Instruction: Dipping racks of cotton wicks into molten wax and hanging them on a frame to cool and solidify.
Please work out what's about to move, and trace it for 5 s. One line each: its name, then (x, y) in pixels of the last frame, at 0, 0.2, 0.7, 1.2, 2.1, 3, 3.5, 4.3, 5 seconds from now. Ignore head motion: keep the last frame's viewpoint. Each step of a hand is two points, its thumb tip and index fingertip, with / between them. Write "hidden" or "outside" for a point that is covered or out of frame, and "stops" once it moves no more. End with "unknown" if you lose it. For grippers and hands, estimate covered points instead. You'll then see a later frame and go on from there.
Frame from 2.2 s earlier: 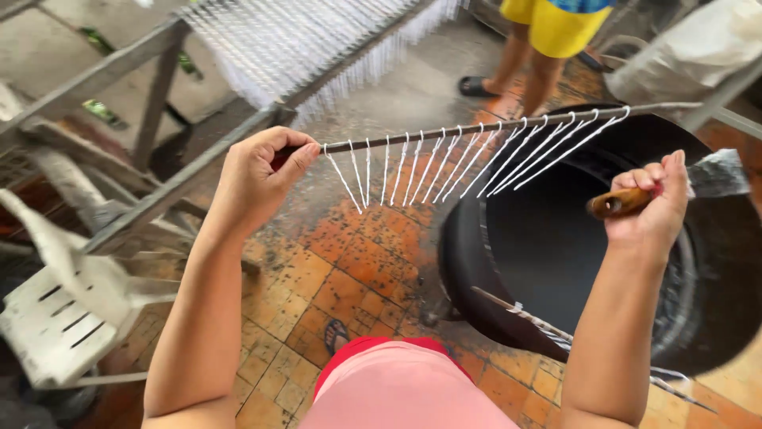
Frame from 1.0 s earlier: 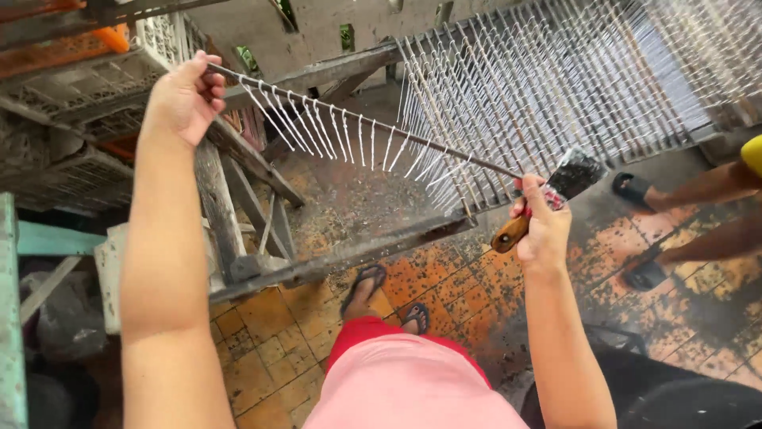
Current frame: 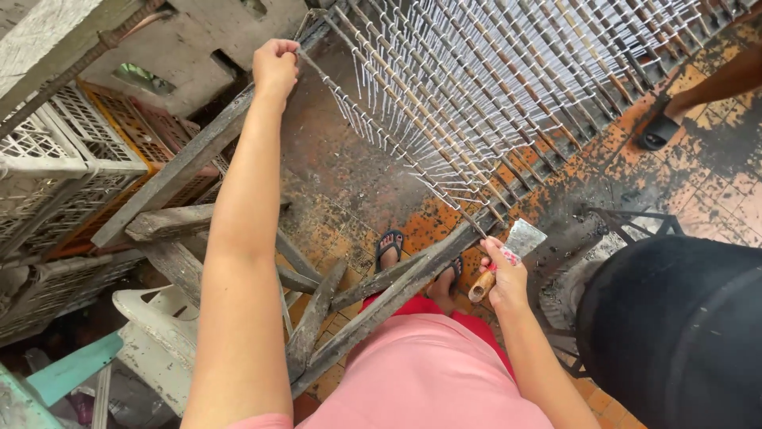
metal scraper with wooden handle: (506, 257) (503, 255) (500, 253) (500, 252) (499, 251) (526, 277) outside outside outside
left hand: (286, 59)/(298, 49) (290, 47)/(306, 36) (327, 91)/(329, 59) (345, 125)/(359, 92) (378, 158)/(401, 128) (424, 209)/(448, 187) outside outside outside
right hand: (488, 241)/(488, 239) (486, 238)/(485, 237) (482, 237)/(484, 238) (480, 237)/(485, 236) (481, 237)/(486, 237) (509, 257)/(513, 255) outside outside outside

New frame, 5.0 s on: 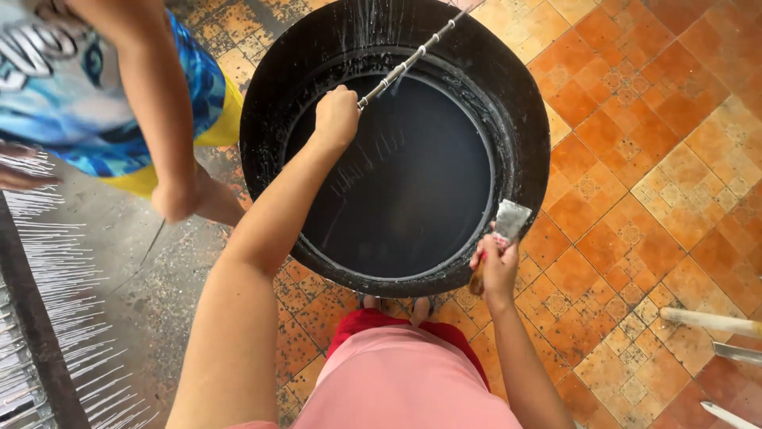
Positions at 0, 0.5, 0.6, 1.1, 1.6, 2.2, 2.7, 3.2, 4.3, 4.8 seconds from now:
wooden rod with white wicks: (371, 95) (408, 166) (408, 166) (398, 135) (415, 169) (409, 165) (410, 165) (409, 153) (407, 141) (407, 146)
metal scraper with wooden handle: (499, 243) (490, 214) (489, 214) (484, 218) (477, 221) stops
left hand: (356, 113)/(351, 107) (394, 188)/(390, 184) (393, 187)/(389, 183) (379, 160)/(375, 156) (395, 190)/(392, 188) (389, 187)/(385, 184) (390, 187)/(386, 184) (389, 177)/(385, 174) (387, 167)/(383, 165) (390, 169)/(385, 167)
right hand: (486, 235)/(491, 224) (477, 225)/(493, 207) (477, 227)/(492, 208) (474, 229)/(484, 205) (470, 232)/(477, 208) stops

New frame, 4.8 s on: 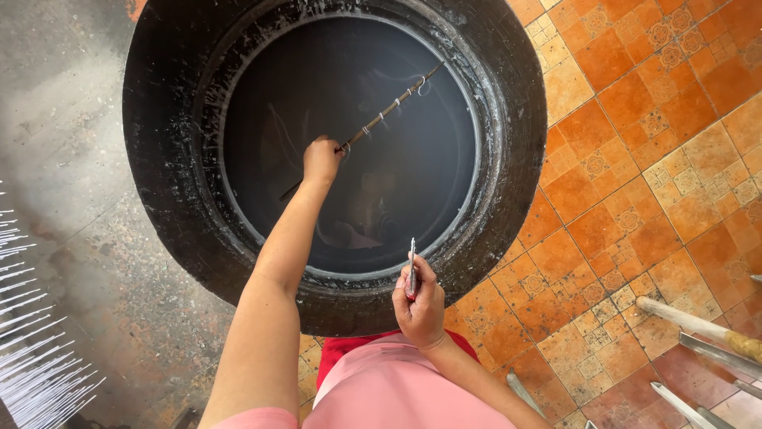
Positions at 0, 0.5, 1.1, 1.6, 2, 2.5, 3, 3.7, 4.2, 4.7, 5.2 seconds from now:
wooden rod with white wicks: (360, 133) (357, 134) (343, 146) (335, 237) (317, 294) (304, 324) (315, 321) (325, 299) (326, 309) (337, 290) (336, 298)
metal scraper with wooden handle: (411, 273) (410, 272) (452, 242) (438, 203) (429, 253) (388, 306) (367, 308) (374, 278) (381, 266) (383, 264) (386, 272)
left hand: (343, 155)/(338, 151) (338, 156)/(334, 152) (323, 164)/(317, 162) (286, 264)/(274, 257) (272, 324)/(264, 312) (261, 340)/(253, 328) (272, 332)/(262, 326) (275, 322)/(271, 309) (188, 343)/(180, 321) (228, 315)/(229, 298) (223, 324)/(228, 307)
right hand: (406, 282)/(411, 257) (405, 281)/(411, 256) (423, 243)/(424, 239) (413, 216)/(414, 209) (417, 270)/(423, 252) (381, 327)/(381, 304) (355, 325)/(360, 305) (373, 298)/(369, 279) (383, 294)/(384, 269) (383, 292)/(388, 264) (388, 301)/(391, 270)

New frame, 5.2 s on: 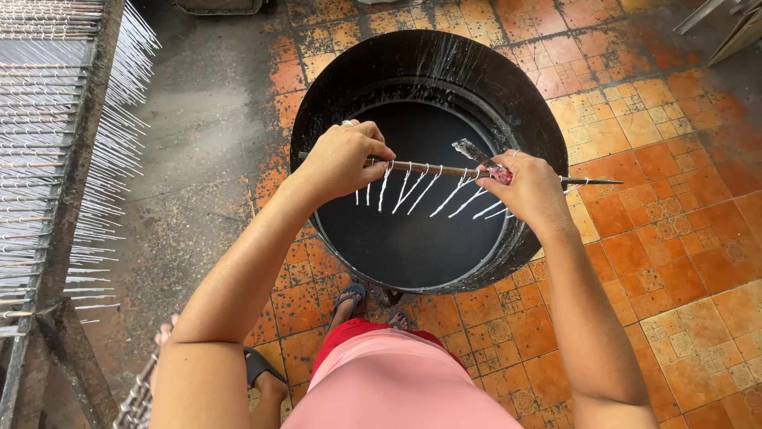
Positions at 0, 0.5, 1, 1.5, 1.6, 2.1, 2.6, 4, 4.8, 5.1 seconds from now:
wooden rod with white wicks: (455, 172) (457, 174) (455, 174) (451, 178) (453, 177) (462, 171) (455, 165) (451, 157) (456, 142) (458, 130)
metal scraper with wooden handle: (488, 164) (489, 166) (486, 166) (481, 168) (484, 167) (488, 161) (564, 144) (552, 148) (488, 192) (472, 203)
left hand: (385, 166)/(389, 160) (397, 171)/(399, 164) (420, 176)/(421, 168) (440, 180)/(442, 173) (418, 166)/(420, 154) (348, 166)/(345, 159) (334, 163)/(326, 163) (329, 153)/(321, 155) (319, 146)/(308, 150) (312, 136)/(300, 140)
right hand: (483, 183)/(489, 168) (483, 184)/(490, 173) (480, 187)/(487, 174) (475, 188)/(481, 175) (477, 187)/(484, 175) (484, 183)/(490, 167) (543, 162)/(549, 152) (527, 155)/(529, 150) (484, 200)/(493, 197) (472, 213)/(478, 215)

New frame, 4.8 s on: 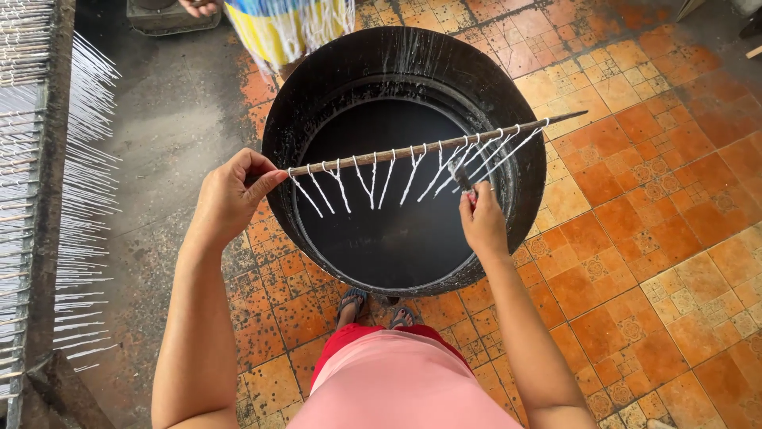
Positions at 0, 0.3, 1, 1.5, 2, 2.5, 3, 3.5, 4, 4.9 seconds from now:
wooden rod with white wicks: (423, 148) (422, 136) (410, 133) (405, 128) (416, 131) (427, 121) (432, 124) (435, 123) (435, 118) (451, 116)
metal scraper with wooden handle: (467, 188) (453, 200) (444, 165) (423, 222) (428, 168) (415, 212) (441, 179) (443, 214) (446, 208) (403, 222)
left hand: (281, 172)/(272, 177) (272, 164)/(261, 169) (265, 165)/(257, 172) (264, 165)/(256, 171) (280, 172)/(273, 176) (283, 162)/(277, 168) (292, 164)/(286, 170) (294, 160)/(287, 167) (299, 157)/(291, 165) (322, 160)/(313, 166)
right hand: (463, 197)/(472, 193) (455, 210)/(461, 211) (442, 181)/(451, 179) (428, 228)/(434, 228) (428, 180)/(435, 178) (419, 221)/(424, 222) (441, 190)/(447, 189) (446, 226)/(451, 227) (448, 217)/(454, 217) (407, 230)/(413, 226)

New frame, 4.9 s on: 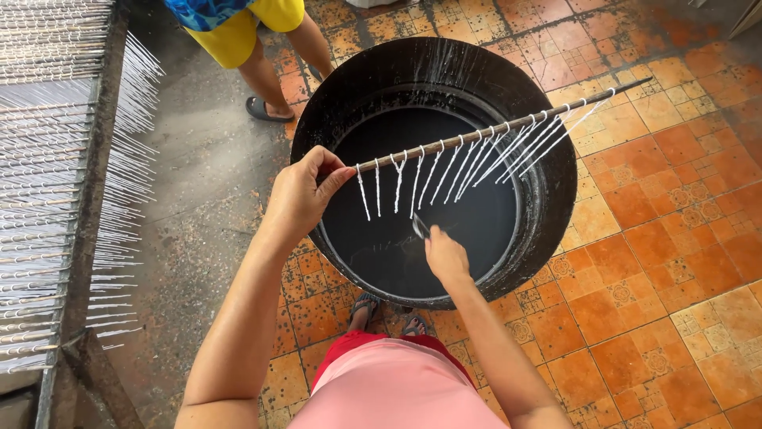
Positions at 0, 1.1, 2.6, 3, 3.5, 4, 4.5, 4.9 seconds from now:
wooden rod with white wicks: (482, 133) (505, 144) (508, 163) (506, 166) (431, 192) outside outside outside
metal scraper with wooden handle: (424, 232) (414, 232) (568, 205) (591, 211) (463, 219) (375, 273) outside outside
left hand: (350, 169)/(341, 174) (367, 182)/(358, 184) (361, 190)/(350, 191) (349, 206)/(339, 208) (210, 290)/(200, 295) outside outside outside
right hand: (427, 240)/(434, 237) (419, 241)/(425, 244) (536, 192)/(545, 174) (561, 198)/(565, 180) (459, 225)/(468, 219) (362, 261)/(366, 273) outside outside

